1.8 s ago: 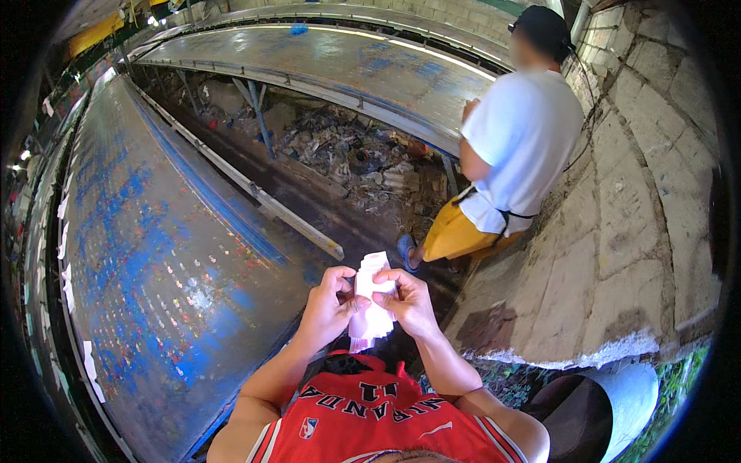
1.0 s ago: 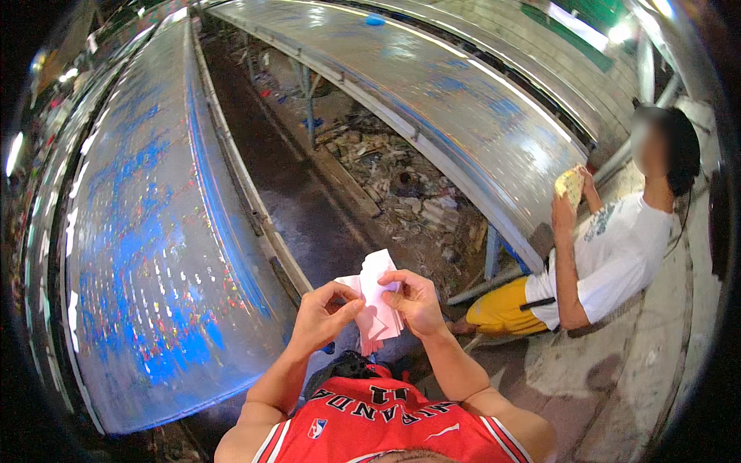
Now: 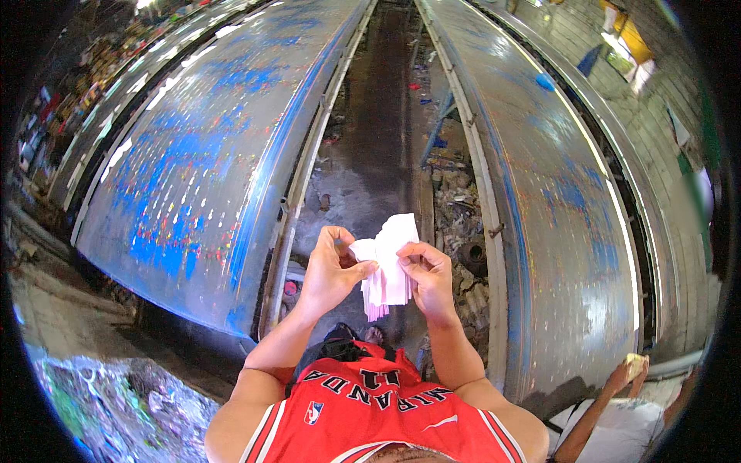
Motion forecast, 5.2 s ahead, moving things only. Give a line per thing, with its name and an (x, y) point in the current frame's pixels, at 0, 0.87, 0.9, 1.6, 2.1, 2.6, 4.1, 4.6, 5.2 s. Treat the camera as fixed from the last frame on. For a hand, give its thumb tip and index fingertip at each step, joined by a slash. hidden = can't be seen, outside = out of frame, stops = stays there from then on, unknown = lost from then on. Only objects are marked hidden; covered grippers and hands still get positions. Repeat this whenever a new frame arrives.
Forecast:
stack of pale pink fabric pieces: (388, 266) (344, 217) (341, 212) (296, 135) (309, 105) (345, 84) (338, 54) (349, 40) (343, 37)
pale pink fabric cutout: hidden hidden hidden (270, 191) (242, 197) stops
pale pink fabric cutout: hidden hidden hidden hidden hidden hidden hidden (300, 94) (285, 99)
left hand: (374, 263)/(350, 241) (342, 222)/(331, 226) (336, 214)/(326, 219) (247, 165)/(247, 170) (227, 180)/(216, 176) (346, 84)/(335, 84) (331, 54)/(333, 57) (279, 73)/(278, 75) (334, 39)/(330, 40)
right hand: (399, 261)/(399, 256) (352, 214)/(347, 209) (347, 207)/(342, 202) (311, 120)/(311, 113) (316, 94)/(316, 88) (347, 85)/(344, 81) (341, 52)/(337, 50) (355, 27)/(353, 26) (347, 32)/(343, 30)

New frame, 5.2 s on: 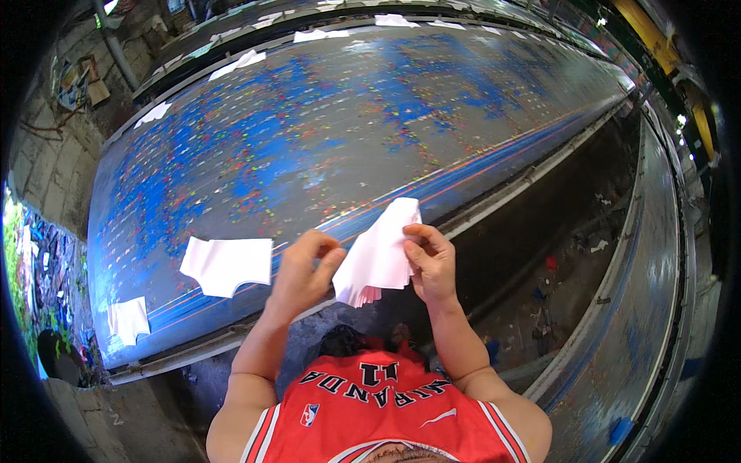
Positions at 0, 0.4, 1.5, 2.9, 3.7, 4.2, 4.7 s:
stack of pale pink fabric pieces: (380, 255) (475, 253) (503, 214) (534, 135) (545, 132) (549, 133) (544, 129)
left hand: (340, 254)/(332, 248) (470, 252)/(454, 253) (501, 220)/(497, 211) (402, 156)/(387, 150) (546, 137)/(539, 133) (549, 133)/(546, 132) (541, 129)/(537, 129)
right hand: (406, 246)/(407, 229) (482, 250)/(480, 235) (508, 213)/(504, 202) (549, 126)/(547, 118) (547, 131)/(543, 125) (550, 133)/(546, 127) (546, 123)/(539, 115)

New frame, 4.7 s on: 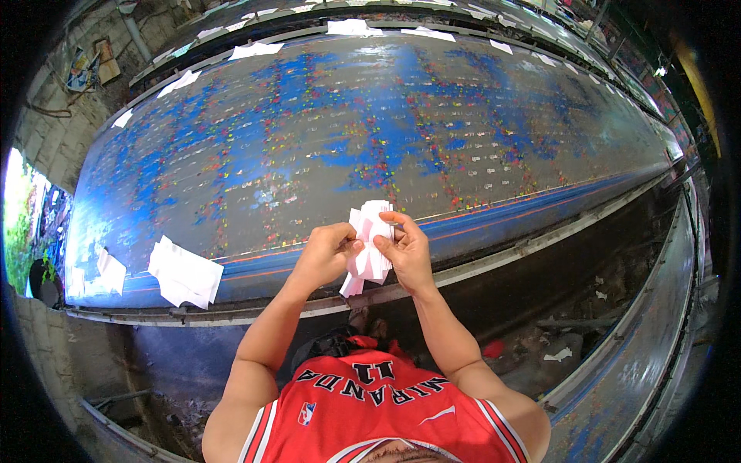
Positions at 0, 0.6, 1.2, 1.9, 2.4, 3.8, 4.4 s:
stack of pale pink fabric pieces: (369, 245) (397, 232) (476, 247) (576, 262) (585, 247) (585, 183) (587, 186)
left hand: (360, 245)/(351, 244) (281, 235)/(275, 232) (455, 247)/(444, 243) (572, 258)/(566, 256) (580, 245)/(581, 239) (486, 195)/(478, 190) (587, 189)/(584, 184)
right hand: (375, 238)/(381, 215) (423, 214)/(427, 199) (498, 240)/(502, 219) (580, 260)/(582, 240) (589, 246)/(590, 231) (603, 172)/(600, 164) (590, 187)/(592, 177)

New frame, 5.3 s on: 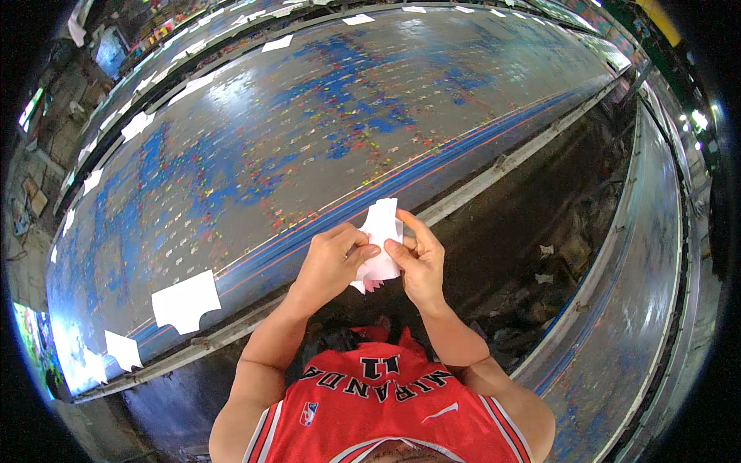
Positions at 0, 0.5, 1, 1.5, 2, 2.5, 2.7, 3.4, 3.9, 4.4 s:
stack of pale pink fabric pieces: (380, 243) (435, 227) (489, 202) (493, 163) (501, 142) (498, 133) (501, 132) (549, 120) (570, 128) (589, 132)
pale pink fabric cutout: hidden (382, 232) (355, 215) (340, 216) stops
left hand: (376, 250)/(363, 246) (389, 224)/(387, 225) (344, 181)/(338, 180) (492, 160)/(482, 152) (495, 134)/(488, 121) (498, 131)/(492, 126) (499, 127)/(495, 124) (473, 100)/(470, 98) (566, 124)/(561, 120) (589, 127)/(587, 121)
right hand: (387, 243)/(396, 211) (452, 224)/(463, 203) (500, 197)/(510, 179) (498, 160)/(506, 139) (510, 137)/(514, 122) (503, 129)/(503, 111) (504, 129)/(503, 107) (564, 106)/(561, 99) (577, 126)/(576, 118) (592, 133)/(590, 125)

